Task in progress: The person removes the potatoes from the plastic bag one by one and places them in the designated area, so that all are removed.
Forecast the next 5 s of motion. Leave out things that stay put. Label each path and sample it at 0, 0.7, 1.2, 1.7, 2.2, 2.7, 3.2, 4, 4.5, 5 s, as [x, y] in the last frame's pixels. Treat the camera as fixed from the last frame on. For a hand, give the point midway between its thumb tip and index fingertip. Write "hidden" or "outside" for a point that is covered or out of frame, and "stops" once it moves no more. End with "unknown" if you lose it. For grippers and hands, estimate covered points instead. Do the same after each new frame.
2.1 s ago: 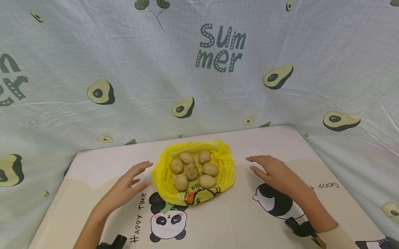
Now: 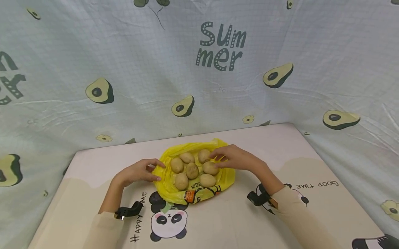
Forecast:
small yellow potato: [211, 168] [211, 168] [211, 168] [209, 167] [209, 167] [209, 168] [211, 167] [219, 157] [229, 154] [238, 150]
right hand: [209, 162] [207, 164] [206, 168] [204, 168] [203, 170] [204, 170] [204, 169] [213, 160] [222, 156] [232, 153]

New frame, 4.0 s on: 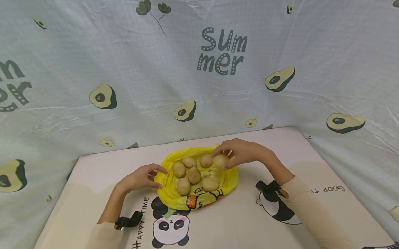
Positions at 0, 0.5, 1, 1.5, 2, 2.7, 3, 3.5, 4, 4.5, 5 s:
small yellow potato: [221, 161] [232, 158] [240, 154] [248, 151] [252, 150] [249, 148] stops
right hand: [215, 164] [225, 160] [234, 157] [241, 154] [246, 151] [243, 149] [241, 148] [242, 149] [242, 148] [243, 143] [240, 141]

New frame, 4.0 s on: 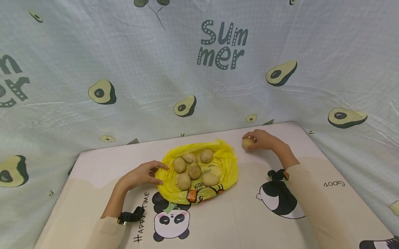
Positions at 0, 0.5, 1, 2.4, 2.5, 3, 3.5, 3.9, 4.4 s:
right hand: [242, 144] [244, 139] [241, 137] [207, 174] [206, 176] [203, 178] [203, 182] stops

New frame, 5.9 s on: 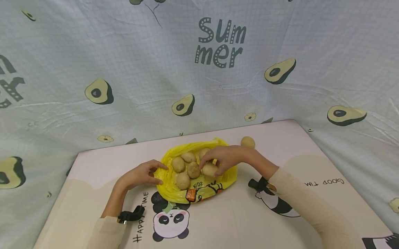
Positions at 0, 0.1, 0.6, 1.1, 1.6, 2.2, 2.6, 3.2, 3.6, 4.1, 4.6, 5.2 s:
oval yellow potato: [210, 170] [210, 170] [212, 170] [217, 167] [224, 164] [233, 165] [240, 164] [253, 155] [263, 152] [270, 149] [270, 148] [270, 145]
right hand: [205, 172] [205, 172] [208, 172] [213, 169] [218, 166] [229, 167] [236, 166] [249, 158] [258, 155] [264, 152] [265, 149] [265, 146]

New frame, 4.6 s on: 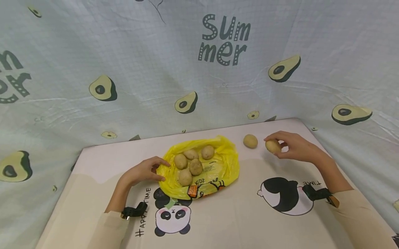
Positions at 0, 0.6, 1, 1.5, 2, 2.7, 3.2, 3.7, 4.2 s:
oval yellow potato: [273, 147] [273, 143] [272, 142] [269, 140] [268, 139] [263, 139] stops
right hand: [268, 148] [268, 145] [267, 143] [265, 141] [263, 139] [257, 140] [257, 140] [257, 136] [249, 138]

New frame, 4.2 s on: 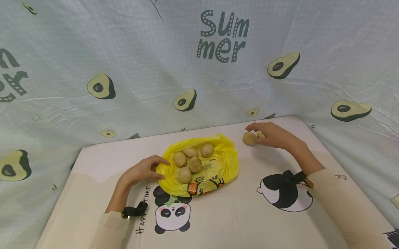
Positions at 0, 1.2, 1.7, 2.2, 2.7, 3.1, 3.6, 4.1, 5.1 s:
right hand: [248, 136] [208, 154] [202, 152] stops

